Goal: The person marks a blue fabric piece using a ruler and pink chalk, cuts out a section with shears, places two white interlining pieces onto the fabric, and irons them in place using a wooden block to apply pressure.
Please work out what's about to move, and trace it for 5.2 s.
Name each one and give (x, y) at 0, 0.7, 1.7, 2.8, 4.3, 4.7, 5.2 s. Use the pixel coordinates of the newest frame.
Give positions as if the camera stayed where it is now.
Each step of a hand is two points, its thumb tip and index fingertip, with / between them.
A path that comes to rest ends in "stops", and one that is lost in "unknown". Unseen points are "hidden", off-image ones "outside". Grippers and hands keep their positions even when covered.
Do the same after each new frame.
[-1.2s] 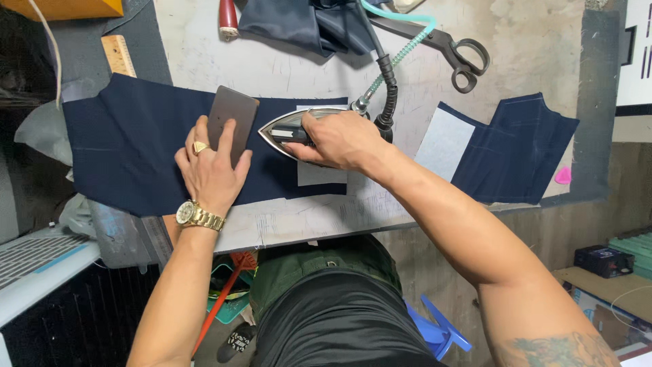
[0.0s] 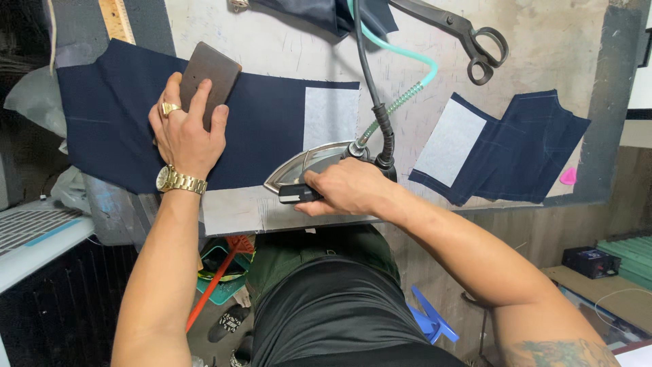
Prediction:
steam iron: (326, 181) (326, 145) (315, 149) (325, 149) (333, 165) (354, 198) (393, 220)
dark wooden block: (208, 84) (205, 87) (204, 83) (206, 82) (204, 84) (326, 129) (297, 197)
left hand: (225, 105)/(210, 83) (223, 106)/(206, 84) (219, 104)/(206, 85) (217, 104)/(207, 84) (221, 115)/(199, 84) (318, 152)/(332, 126) (295, 216)/(295, 194)
right hand: (299, 206)/(322, 191) (297, 135)/(325, 136) (288, 179)/(304, 153) (298, 168)/(329, 154) (302, 190)/(328, 177) (328, 228)/(352, 212) (375, 226)/(393, 225)

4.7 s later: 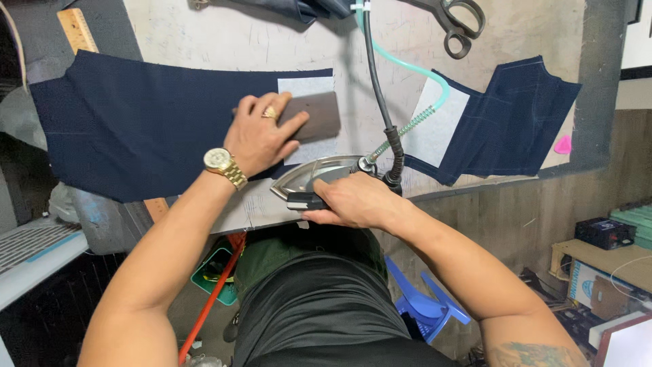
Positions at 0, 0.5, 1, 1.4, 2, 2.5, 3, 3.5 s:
steam iron: (332, 186) (374, 204) (291, 123) (290, 107) (295, 91) (300, 82) (307, 73) (417, 5)
dark wooden block: (302, 118) (278, 190) (292, 187) (280, 184) (279, 182) (281, 182) (303, 167) (316, 96)
left hand: (296, 143)/(306, 114) (279, 209)/(276, 186) (292, 206)/(294, 192) (278, 202)/(280, 184) (279, 202)/(279, 182) (281, 202)/(282, 179) (301, 189)/(302, 166) (320, 120)/(315, 95)
right hand: (307, 218)/(332, 199) (354, 211)/(375, 209) (263, 143)/(296, 128) (258, 115)/(298, 113) (265, 98)/(303, 97) (269, 89)/(308, 85) (272, 78)/(312, 77) outside

